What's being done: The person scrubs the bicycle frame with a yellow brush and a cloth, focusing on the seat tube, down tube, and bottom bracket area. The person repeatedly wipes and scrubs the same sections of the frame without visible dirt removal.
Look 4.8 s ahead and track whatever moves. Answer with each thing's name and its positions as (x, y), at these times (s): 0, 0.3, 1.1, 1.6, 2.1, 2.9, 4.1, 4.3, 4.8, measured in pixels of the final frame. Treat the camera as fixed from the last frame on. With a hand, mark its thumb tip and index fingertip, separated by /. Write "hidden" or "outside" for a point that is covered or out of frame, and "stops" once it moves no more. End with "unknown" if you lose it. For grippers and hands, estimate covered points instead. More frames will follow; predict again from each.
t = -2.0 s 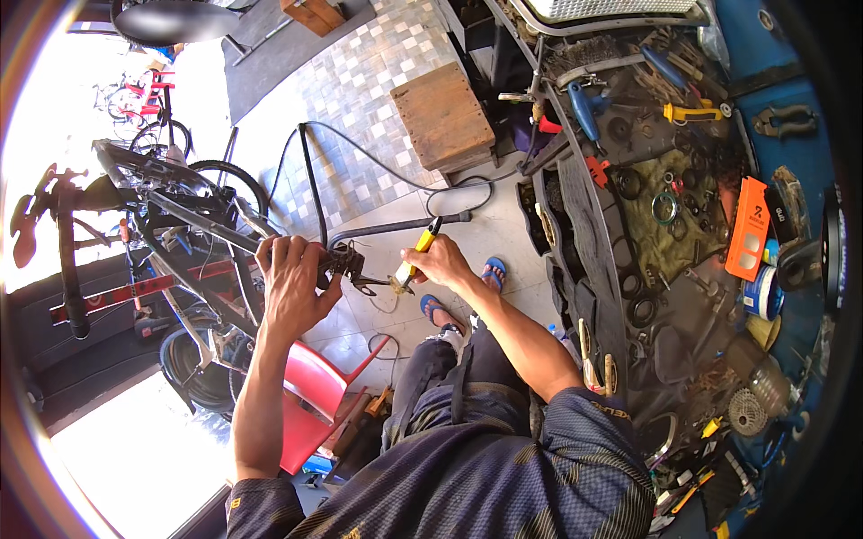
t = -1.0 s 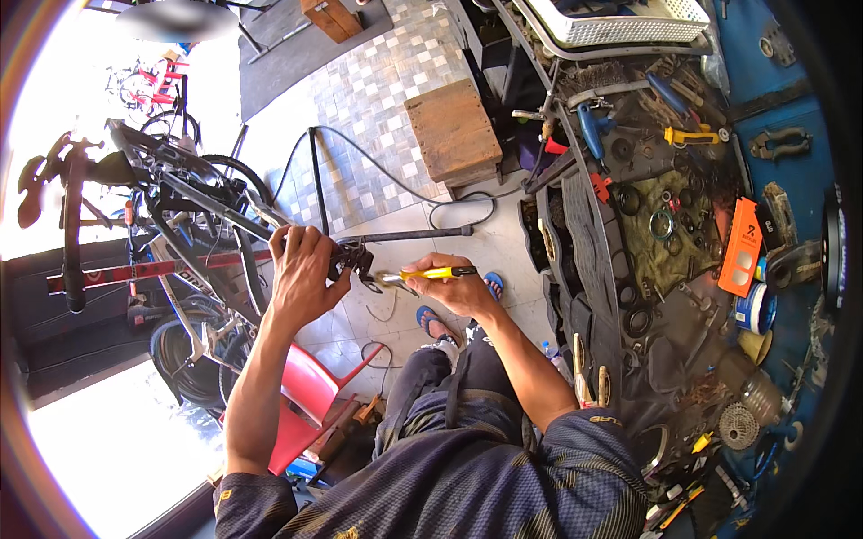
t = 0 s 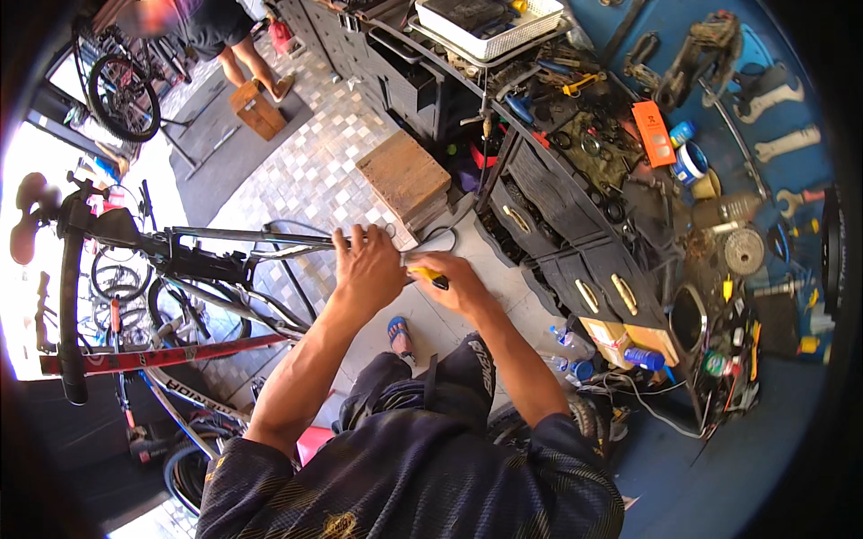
yellow-handled brush: (426, 274) (493, 313) (394, 312) (398, 296) (383, 286) (407, 284) (464, 320) (459, 355) (426, 337)
dark green bicycle frame: (202, 261) (183, 274) (177, 279) (174, 273) (176, 274) (181, 270) (191, 264) stops
left hand: (401, 268)/(381, 239) (345, 209)/(346, 184) (283, 294)/(265, 292) (297, 303)/(272, 300) (302, 303)/(275, 302) (304, 301)/(279, 302) (300, 353)/(281, 325) (305, 387)/(297, 392) (194, 372)/(162, 369)
right hand: (426, 277)/(424, 266) (484, 309)/(486, 299) (389, 311)/(388, 303) (394, 290)/(385, 280) (380, 286)/(374, 276) (396, 281)/(398, 270) (444, 314)/(446, 314) (449, 356)/(448, 354) (408, 339)/(416, 339)

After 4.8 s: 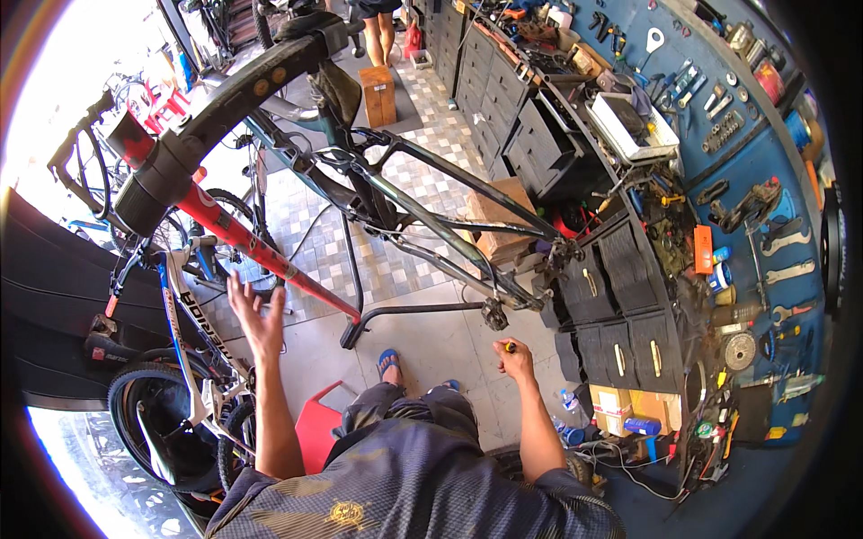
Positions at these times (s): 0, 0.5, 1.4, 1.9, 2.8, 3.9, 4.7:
yellow-handled brush: (508, 348) (504, 299) (412, 245) (404, 237) hidden hidden (433, 224)
dark green bicycle frame: (353, 178) (353, 178) (353, 178) (353, 178) (354, 169) (348, 167) (347, 159)
left hand: (283, 291)/(233, 271) (225, 212)/(225, 216) (214, 228)/(213, 238) (237, 236)/(218, 251) (382, 183)/(339, 176) (397, 168)/(344, 167) (391, 171)/(341, 166)
right hand: (493, 345)/(496, 348) (505, 313)/(497, 294) (417, 251)/(410, 241) (414, 242)/(403, 242) (421, 222)/(423, 225) (404, 211)/(411, 214) (437, 226)/(444, 228)

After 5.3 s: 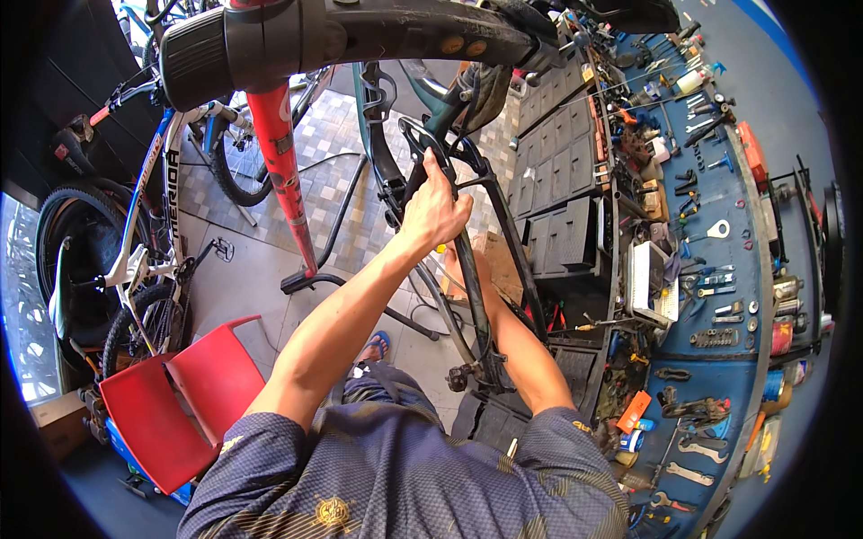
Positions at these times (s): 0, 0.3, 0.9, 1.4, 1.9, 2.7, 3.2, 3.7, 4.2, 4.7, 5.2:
yellow-handled brush: (441, 248) (442, 249) (432, 277) (424, 299) (437, 266) (449, 281) (446, 280) (451, 277) (451, 280) (446, 278) (441, 271)
dark green bicycle frame: (429, 151) (428, 151) (421, 149) (427, 156) (438, 167) stops
left hand: (461, 195)/(417, 152) (461, 194)/(416, 149) (457, 193)/(408, 146) (468, 197)/(425, 145) (474, 199)/(446, 152) stops
right hand: (450, 252)/(453, 254) (450, 254)/(451, 256) (463, 342)/(454, 333) (424, 302)/(429, 298) (428, 280)/(430, 274) (439, 283)/(442, 277) (440, 279)/(444, 273) (436, 280)/(437, 276) (436, 280)/(438, 277) (435, 279)/(438, 274) (432, 270)/(437, 260)

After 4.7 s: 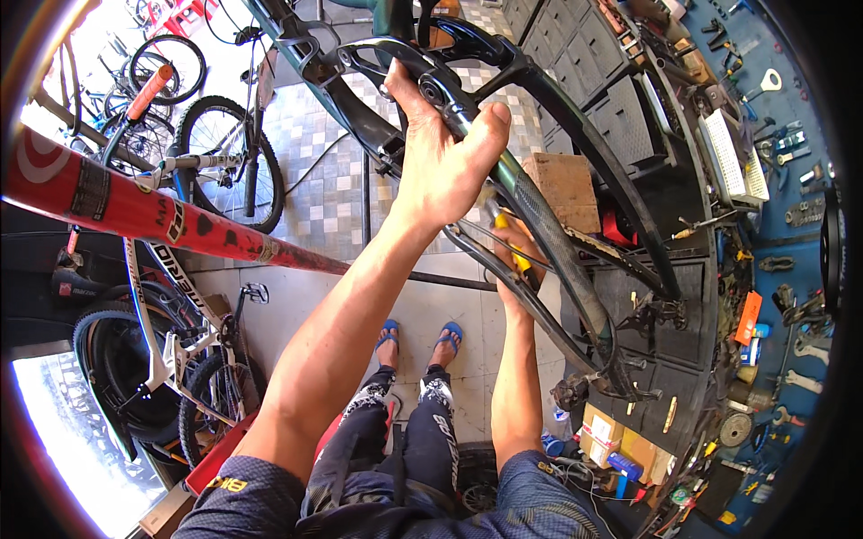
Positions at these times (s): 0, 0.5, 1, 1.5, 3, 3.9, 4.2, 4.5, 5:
yellow-handled brush: (508, 236) (498, 230) (504, 252) (494, 237) (494, 276) (553, 301) (556, 298) (540, 309) (543, 258)
dark green bicycle frame: (434, 97) (434, 96) (429, 95) (428, 96) (431, 98) (437, 92) (435, 91) (441, 91) (401, 87)
left hand: (501, 108)/(425, 61) (499, 110)/(428, 64) (498, 109)/(426, 67) (499, 109)/(425, 62) (509, 113)/(419, 65) (525, 119)/(444, 75) (526, 120)/(444, 76) (530, 120)/(441, 74) (409, 254)/(381, 163)
right hand: (494, 243)/(495, 234) (486, 232)/(487, 216) (491, 247)/(491, 238) (480, 232)/(477, 223) (491, 272)/(494, 266) (534, 279)/(537, 277) (540, 276)/(541, 274) (542, 319)/(555, 301) (536, 263)/(539, 236)

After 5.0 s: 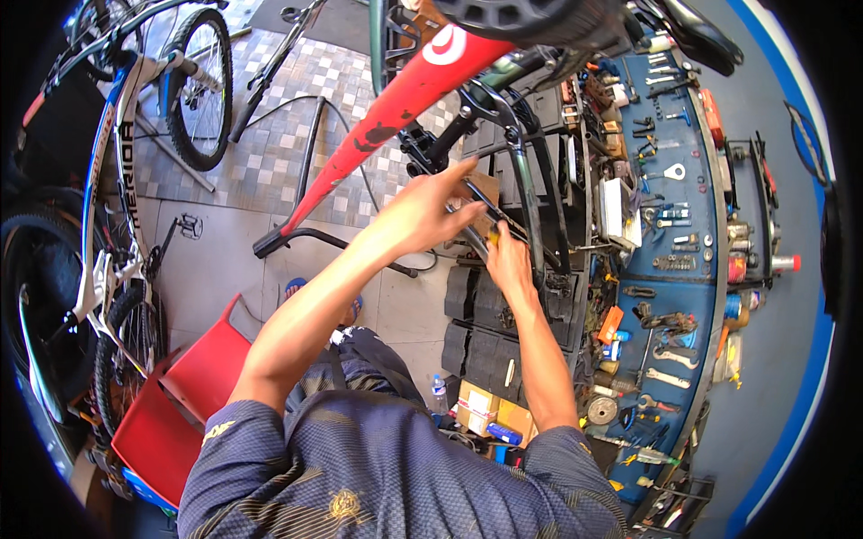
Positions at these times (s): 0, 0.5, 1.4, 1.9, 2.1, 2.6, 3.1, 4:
yellow-handled brush: (494, 234) (498, 227) (494, 224) (468, 185) (480, 202) (462, 181) (471, 184) (472, 178)
left hand: (476, 205)/(465, 153) (400, 134)/(378, 117) stops
right hand: (488, 237)/(494, 221) (490, 224)/(500, 209) (491, 227)/(494, 217) (463, 192)/(468, 185) (471, 204)/(475, 197) (459, 193)/(462, 183) (463, 193)/(467, 184) (465, 193)/(469, 184)

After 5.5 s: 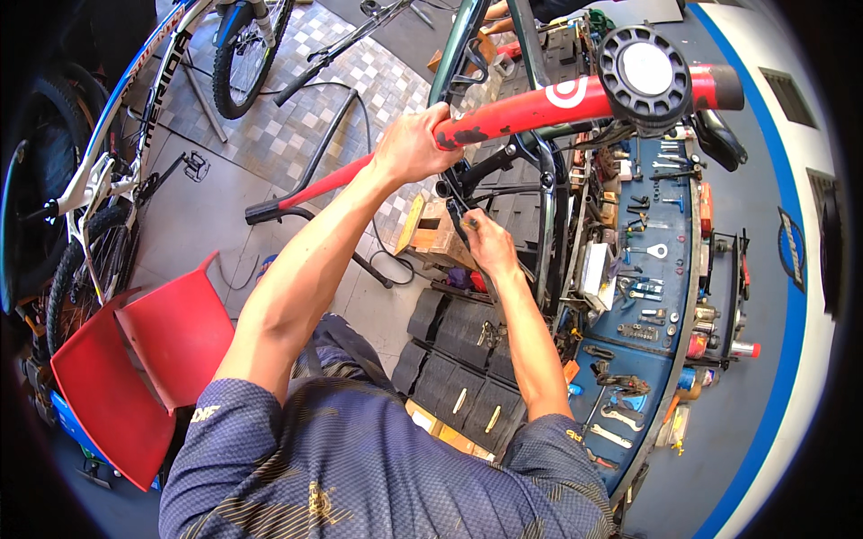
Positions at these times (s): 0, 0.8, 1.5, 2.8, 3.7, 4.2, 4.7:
yellow-handled brush: (471, 224) (583, 340) (487, 398) (507, 301) (499, 344) (495, 386) (471, 349)
left hand: (458, 145)/(444, 127) (446, 135)/(430, 117) (410, 250)/(419, 215) (518, 242)/(524, 237) stops
right hand: (471, 224)/(475, 212) (576, 335)/(585, 332) (486, 395)/(486, 392) (510, 300)/(523, 304) (501, 352)/(512, 348) (496, 375)/(500, 374) (480, 348)/(482, 346)

